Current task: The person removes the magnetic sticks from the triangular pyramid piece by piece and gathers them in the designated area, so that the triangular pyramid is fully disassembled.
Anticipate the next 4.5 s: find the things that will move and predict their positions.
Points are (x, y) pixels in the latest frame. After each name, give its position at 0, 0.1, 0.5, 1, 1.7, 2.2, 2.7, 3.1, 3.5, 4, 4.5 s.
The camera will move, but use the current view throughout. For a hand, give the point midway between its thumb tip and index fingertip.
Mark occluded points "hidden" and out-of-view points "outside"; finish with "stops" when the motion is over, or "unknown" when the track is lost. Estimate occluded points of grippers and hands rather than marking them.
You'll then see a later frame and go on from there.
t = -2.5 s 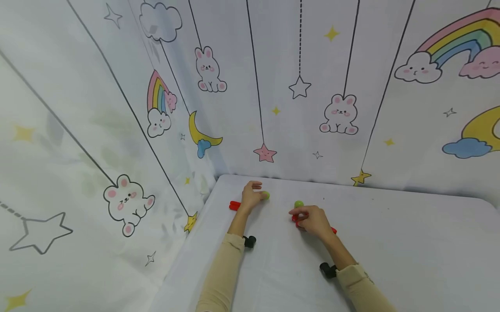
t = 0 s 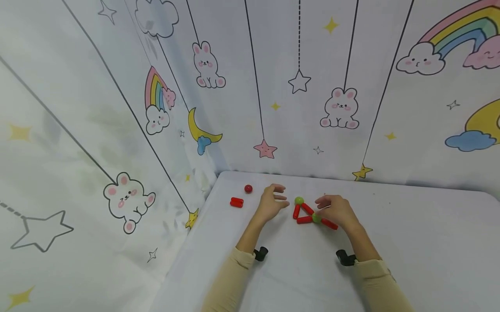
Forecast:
red magnetic stick: (305, 219) (305, 219) (306, 220) (306, 220) (307, 218) (305, 217) (304, 217) (304, 217) (303, 217) (280, 209) (259, 208)
red magnetic stick: (329, 224) (329, 224) (329, 225) (328, 227) (322, 229) stops
left hand: (289, 196) (294, 200) (307, 209) (304, 212) (304, 211) (301, 208) (299, 204) (298, 205) (296, 205) (275, 200) (253, 198)

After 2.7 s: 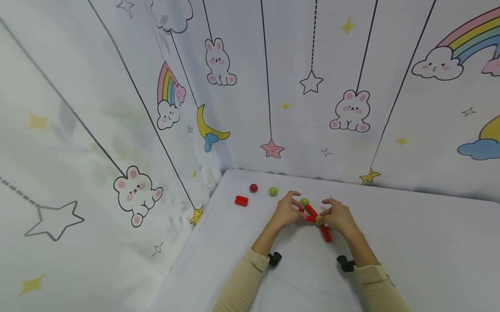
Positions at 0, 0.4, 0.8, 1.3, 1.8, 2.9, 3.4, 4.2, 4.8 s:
red magnetic stick: (310, 219) (309, 219) (309, 219) (286, 210) (265, 207) (240, 206) stops
red magnetic stick: (326, 233) (325, 234) (325, 234) (327, 233) (325, 233) (325, 233) (324, 234) (317, 232) (311, 225)
left hand: (305, 206) (304, 206) (302, 207) (281, 200) (259, 198) (234, 198) (232, 199) (236, 192) (255, 192)

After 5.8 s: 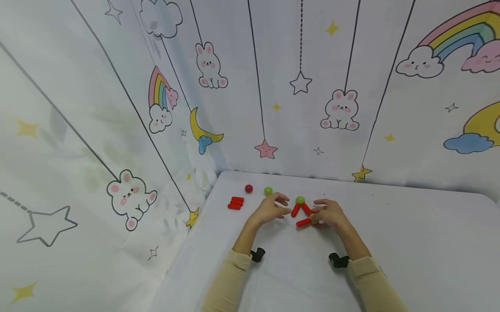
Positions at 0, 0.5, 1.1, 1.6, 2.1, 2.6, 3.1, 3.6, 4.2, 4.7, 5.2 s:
red magnetic stick: (303, 223) (302, 222) (303, 221) (303, 221) (301, 219) (297, 218) (281, 212) (261, 208) (240, 207) (233, 208) (234, 211)
left hand: (291, 206) (299, 212) (303, 214) (300, 214) (297, 211) (294, 209) (277, 203) (258, 201) (235, 201) (227, 202) (227, 204)

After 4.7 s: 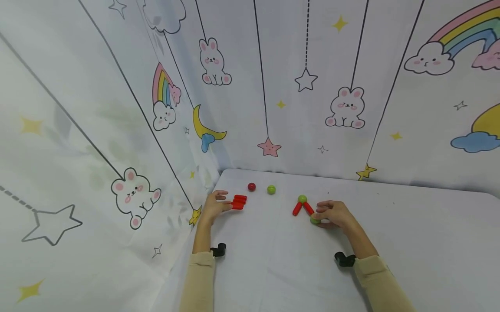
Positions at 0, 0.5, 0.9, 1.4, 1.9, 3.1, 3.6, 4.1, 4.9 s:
green magnetic ball: (315, 218) (315, 219) (314, 218) (313, 221) (308, 227) (310, 229) (303, 225) (295, 220) (292, 219)
green magnetic ball: (302, 199) (302, 199) (302, 199) (305, 200) (312, 205) hidden hidden hidden hidden
red magnetic stick: (309, 208) (308, 208) (308, 208) (309, 210) (310, 215) (316, 223) (310, 221) (303, 219) (301, 219)
red magnetic stick: (297, 209) (297, 208) (297, 208) (298, 208) (301, 209) (314, 211) (315, 213) hidden hidden
left hand: (231, 200) (230, 202) (229, 201) (228, 198) (229, 194) (250, 191) (278, 203) (292, 210) (297, 211)
right hand: (317, 212) (317, 212) (316, 212) (315, 212) (315, 209) (314, 211) (311, 216) (305, 215) (303, 214)

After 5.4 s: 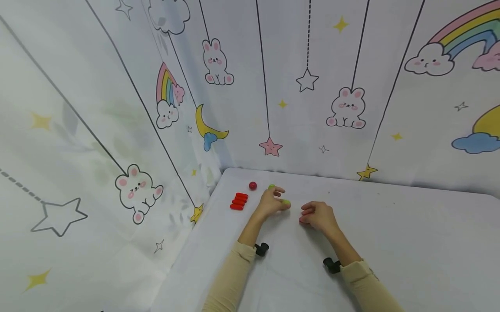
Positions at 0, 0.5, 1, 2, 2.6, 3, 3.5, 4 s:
green magnetic ball: (286, 205) (287, 194) (288, 190) stops
left hand: (289, 199) (289, 189) (290, 185) (292, 182) (290, 183) (287, 181) (290, 190) (298, 210)
right hand: (304, 215) (303, 216) (302, 218) (302, 211) (314, 206) (316, 212) stops

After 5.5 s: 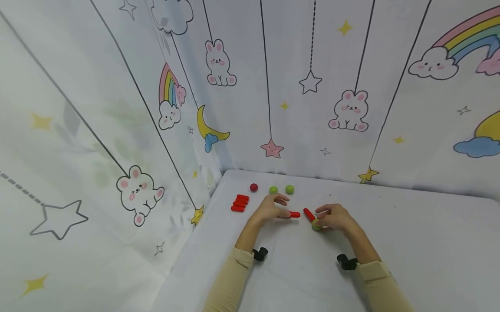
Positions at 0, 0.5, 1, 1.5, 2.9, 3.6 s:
red magnetic stick: (293, 214) (283, 213) (260, 208) (243, 209) (236, 212) hidden
left hand: (291, 209) (279, 205) (256, 201) (237, 202) (231, 204) (260, 197)

